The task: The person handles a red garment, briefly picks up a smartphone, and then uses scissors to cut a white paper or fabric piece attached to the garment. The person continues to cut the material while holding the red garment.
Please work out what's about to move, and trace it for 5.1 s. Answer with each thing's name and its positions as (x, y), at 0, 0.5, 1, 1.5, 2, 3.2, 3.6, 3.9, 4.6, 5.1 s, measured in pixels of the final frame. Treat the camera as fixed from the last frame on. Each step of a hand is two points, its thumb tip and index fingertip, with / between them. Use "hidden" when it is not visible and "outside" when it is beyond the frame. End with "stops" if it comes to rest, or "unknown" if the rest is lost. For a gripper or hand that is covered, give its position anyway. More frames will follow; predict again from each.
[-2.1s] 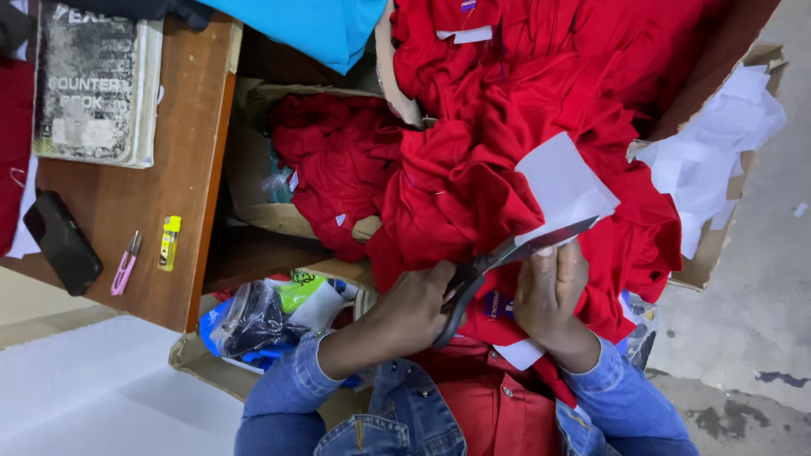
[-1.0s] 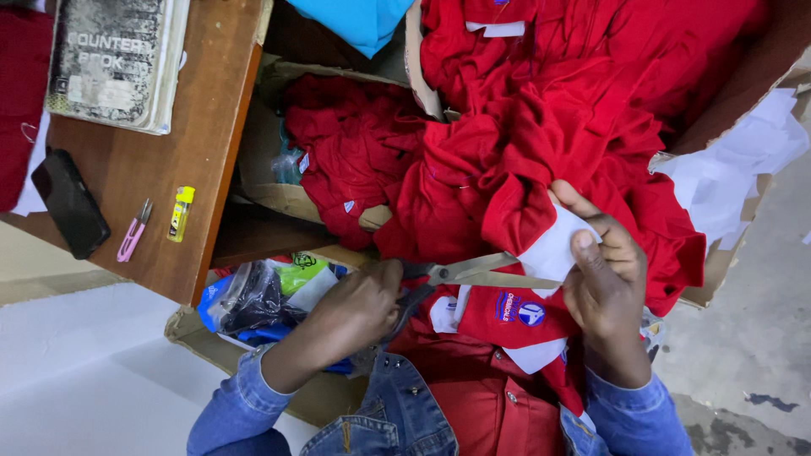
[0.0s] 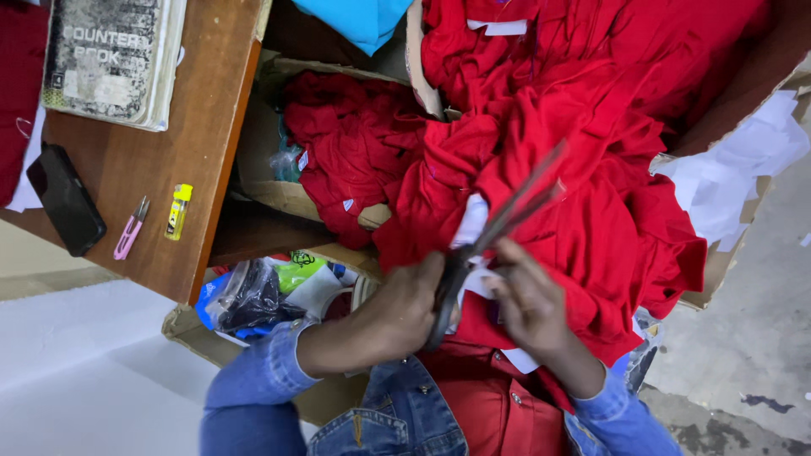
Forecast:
large black-handled scissors: (479, 247) (583, 124) (76, 241) (315, 109) (443, 207) (486, 272) (431, 232) (503, 264) (409, 169) (462, 246)
red polo shirt: (526, 177) (529, 185) (294, 142) (352, 158) stops
red polo shirt: hidden hidden hidden hidden (539, 240) (569, 271) (554, 254) (513, 210) (524, 189) (525, 217)
white backing sheet: (479, 279) (466, 301) (469, 299) (475, 291) hidden hidden hidden hidden hidden hidden
white backing sheet: hidden hidden hidden hidden hidden (558, 363) (558, 328) (599, 269) (507, 234) (553, 298)
left hand: (463, 307)/(445, 285) (533, 153)/(530, 121) (86, 225)/(49, 214) (314, 150)/(293, 142) (450, 259)/(441, 243) (553, 341)/(531, 300) (525, 287)/(496, 259) (520, 272)/(511, 254) (463, 227)/(442, 196) (502, 341)/(507, 297)
right hand: (497, 276)/(496, 273) (475, 288)/(477, 291) (480, 288)/(462, 279) (486, 282)/(472, 277) (761, 234)/(753, 242) (583, 299)/(573, 294) (605, 306)/(553, 286) (620, 276)/(578, 264) (535, 278)/(537, 253) (482, 353)/(523, 285)

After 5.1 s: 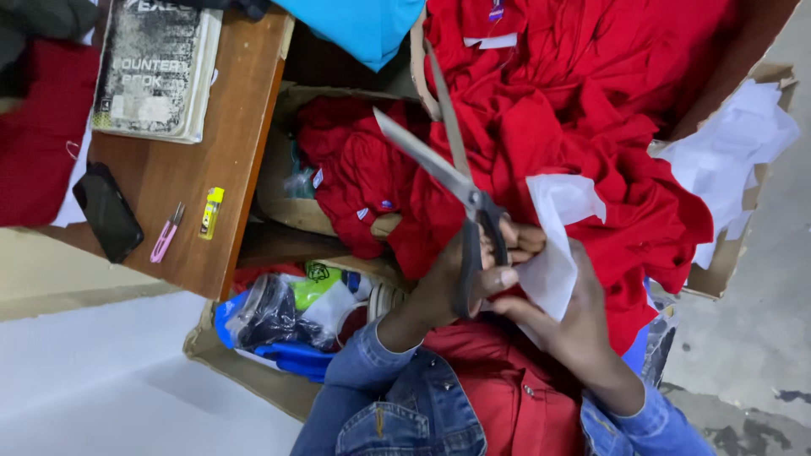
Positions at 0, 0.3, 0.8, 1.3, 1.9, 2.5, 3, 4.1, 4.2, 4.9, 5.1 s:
large black-handled scissors: (471, 199) (490, 222) (491, 177) (556, 129) (546, 154) (432, 309) (458, 264) (460, 266) (450, 260) (459, 285) (460, 290)
red polo shirt: (526, 177) (522, 176) (541, 182) (520, 197) (532, 200) (507, 182) (513, 178) (528, 181) (531, 182) (525, 180) (516, 175)
white backing sheet: (558, 241) (565, 228) (555, 242) (548, 237) (580, 238) (560, 200) (557, 218) (561, 252) (573, 251) (596, 225) (571, 216)
left hand: (514, 278)/(516, 245) (525, 261)/(507, 227) (528, 232)/(525, 193) (547, 182)/(528, 160) (541, 200)/(523, 178) (404, 340)/(400, 333) (436, 306)/(422, 296) (404, 284)/(403, 270) (393, 264)/(393, 255) (424, 314)/(419, 304) (430, 328)/(425, 314)
right hand: (497, 303)/(530, 238) (560, 271)/(559, 261) (555, 273)/(546, 281) (535, 281)/(528, 290) (552, 251)/(559, 239) (547, 198)/(557, 220) (529, 234)/(534, 229) (559, 254)/(549, 227) (576, 253)/(556, 227) (593, 247)/(608, 238) (573, 225)/(576, 213)

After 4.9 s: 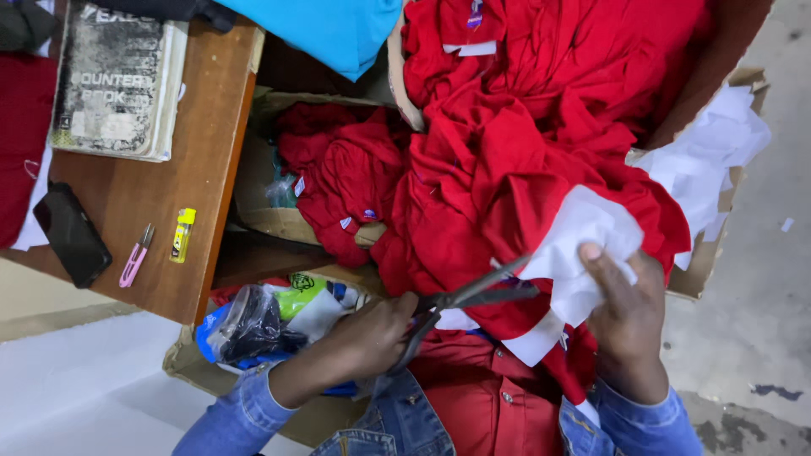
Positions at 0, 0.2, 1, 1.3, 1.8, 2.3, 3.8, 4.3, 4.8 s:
large black-handled scissors: (446, 301) (446, 307) (448, 296) (452, 295) (458, 291) (456, 310) (444, 290) (447, 291) (436, 284)
red polo shirt: (513, 196) (504, 190) (509, 201) (507, 198) (501, 200) (505, 216) (503, 191) (502, 190) (499, 199)
white backing sheet: (585, 247) (560, 236) (546, 262) (538, 272) (532, 286) (548, 304) (519, 264) (513, 272) (486, 268)
right hand: (582, 269)/(597, 262) (562, 245)/(565, 233) (527, 274)/(536, 295) (518, 285)/(525, 272) (504, 298)/(518, 279) (582, 272)/(536, 268) (512, 275)/(521, 298) (504, 280)/(520, 309) (481, 304)/(482, 298)

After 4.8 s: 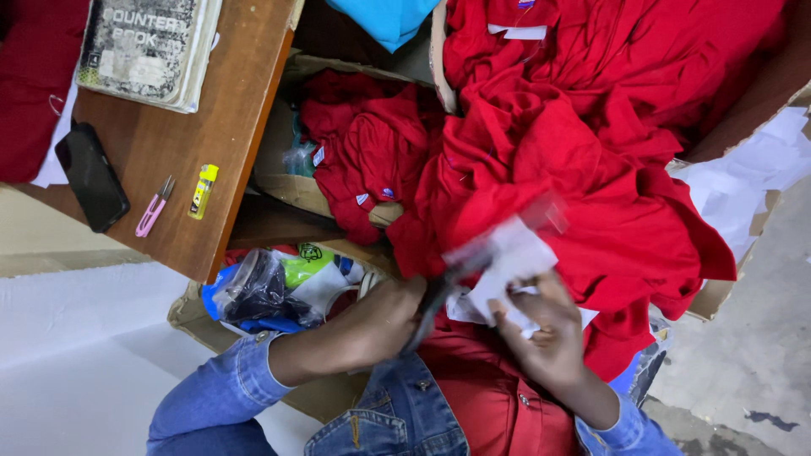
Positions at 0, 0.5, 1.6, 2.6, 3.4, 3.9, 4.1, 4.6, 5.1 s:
large black-handled scissors: (454, 276) (510, 286) (486, 211) (450, 295) (473, 266) (488, 242) (494, 193) (630, 104) (335, 139)
red polo shirt: (532, 196) (554, 205) (563, 202) (555, 188) (550, 192) (546, 181) (563, 185) (604, 165) (365, 114)
white backing sheet: (509, 266) (583, 302) (521, 282) (565, 237) (534, 261) (514, 277) (543, 321) (695, 385) hidden
left hand: (416, 315)/(413, 311) (454, 301)/(461, 275) (499, 277)/(474, 235) (430, 334)/(415, 325) (435, 304)/(432, 287) (461, 279)/(451, 269) (516, 233)/(507, 213) (591, 146)/(589, 113) (327, 172)/(299, 154)
right hand: (500, 302)/(501, 296) (625, 302)/(628, 289) (509, 269)/(512, 280) (576, 221)/(563, 234) (542, 245)/(546, 256) (524, 270)/(528, 268) (536, 292)/(528, 299) (703, 361)/(690, 373) (755, 221)/(728, 213)

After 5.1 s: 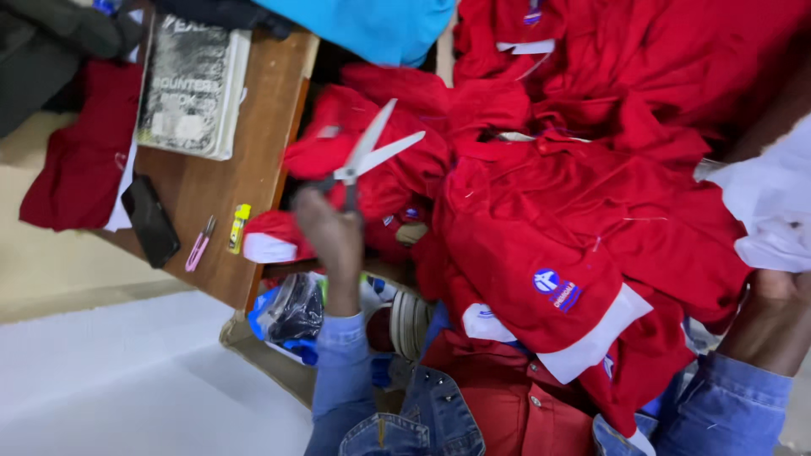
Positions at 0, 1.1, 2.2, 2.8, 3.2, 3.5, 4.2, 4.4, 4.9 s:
large black-handled scissors: (348, 171) (578, 278) (412, 215) (445, 219) (475, 225) (530, 341) (508, 343) (509, 342) (513, 348)
red polo shirt: (374, 146) (380, 199) stops
red polo shirt: (570, 253) (626, 294) (572, 269) (554, 290) (560, 305) (556, 277) (517, 288) (510, 289) (495, 290)
white backing sheet: hidden (594, 339) (691, 177) (566, 261) (575, 263) (646, 279) (617, 288) (619, 296) (603, 313)
left hand: (344, 202)/(316, 188) (594, 348)/(559, 290) (489, 262)/(479, 249) (503, 277)/(485, 251) (519, 299)/(508, 274) (510, 378)/(503, 363) (483, 390)/(478, 369) (482, 381)/(477, 370) (487, 382)/(481, 360)
right hand: (797, 219)/(766, 212) (585, 301)/(587, 319) (692, 240)/(707, 219) (572, 311)/(604, 303) (575, 286)/(580, 289) (651, 294)/(677, 269) (617, 329)/(606, 309) (599, 327)/(598, 346) (577, 351)/(577, 348)

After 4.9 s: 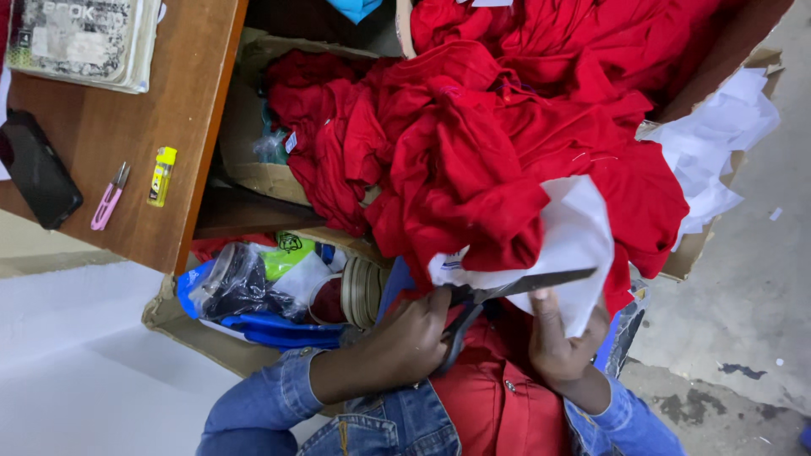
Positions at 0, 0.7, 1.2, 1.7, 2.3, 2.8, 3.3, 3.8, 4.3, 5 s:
large black-handled scissors: (479, 295) (461, 283) (447, 291) (482, 292) (491, 289) (489, 289) (463, 312) (477, 293) stops
red polo shirt: (501, 187) (493, 186) (493, 187) (499, 189) (501, 189) (506, 190) (518, 198) (520, 188) (515, 188) (514, 187)
white backing sheet: (570, 251) (561, 259) (559, 253) (594, 242) (583, 259) (583, 280) (595, 313) (583, 285) (580, 285) (558, 301)
left hand: (454, 330)/(447, 309) (410, 302)/(403, 290) (384, 286)/(382, 280) (448, 328)/(440, 313) (457, 329)/(456, 293) (435, 323)/(439, 307) (391, 322)/(403, 310) (439, 329)/(435, 306) (424, 325)/(434, 310) (432, 322)/(437, 307)
right hand: (544, 290)/(545, 285) (599, 278)/(559, 268) (560, 271)/(557, 227) (577, 286)/(574, 287) (545, 302)/(552, 309) (546, 292)/(558, 286) (578, 297)/(602, 303) (582, 275)/(580, 296) (579, 274)/(583, 308) (556, 292)/(551, 293)

